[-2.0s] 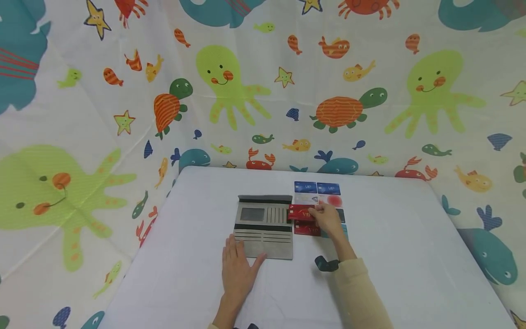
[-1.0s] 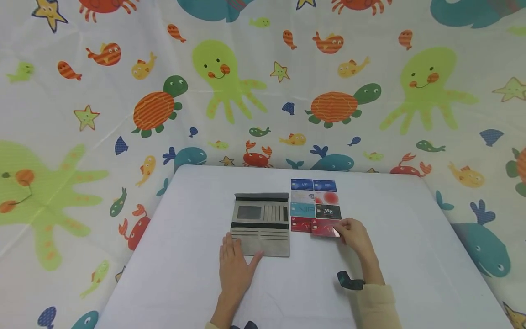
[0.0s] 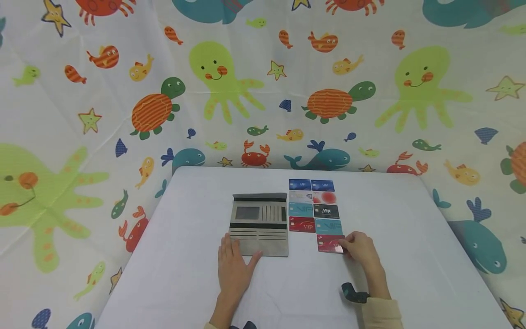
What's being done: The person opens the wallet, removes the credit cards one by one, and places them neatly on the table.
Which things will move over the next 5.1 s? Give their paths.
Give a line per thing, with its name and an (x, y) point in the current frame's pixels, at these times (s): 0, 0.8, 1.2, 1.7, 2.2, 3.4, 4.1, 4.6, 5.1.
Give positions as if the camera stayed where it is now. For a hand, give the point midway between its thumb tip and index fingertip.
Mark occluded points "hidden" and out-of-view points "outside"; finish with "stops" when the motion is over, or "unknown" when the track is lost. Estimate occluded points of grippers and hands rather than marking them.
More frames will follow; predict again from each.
right hand: (340, 246) (340, 243) (330, 234) (309, 230) (307, 230) (295, 223) (281, 213) stops

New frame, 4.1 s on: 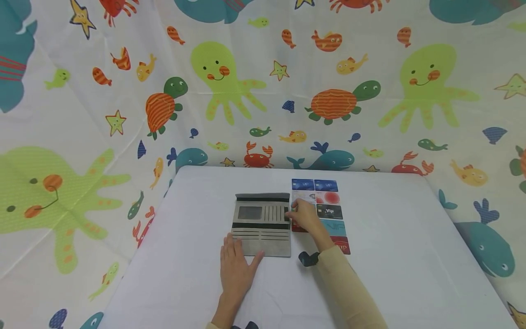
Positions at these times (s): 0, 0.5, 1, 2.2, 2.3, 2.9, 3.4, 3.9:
black credit card: (287, 214) (286, 214) (286, 213) (291, 214) (292, 214) (297, 214) (299, 213) (301, 223)
right hand: (284, 213) (280, 212) (281, 210) (292, 209) (293, 209) (300, 210) (306, 209) (307, 217)

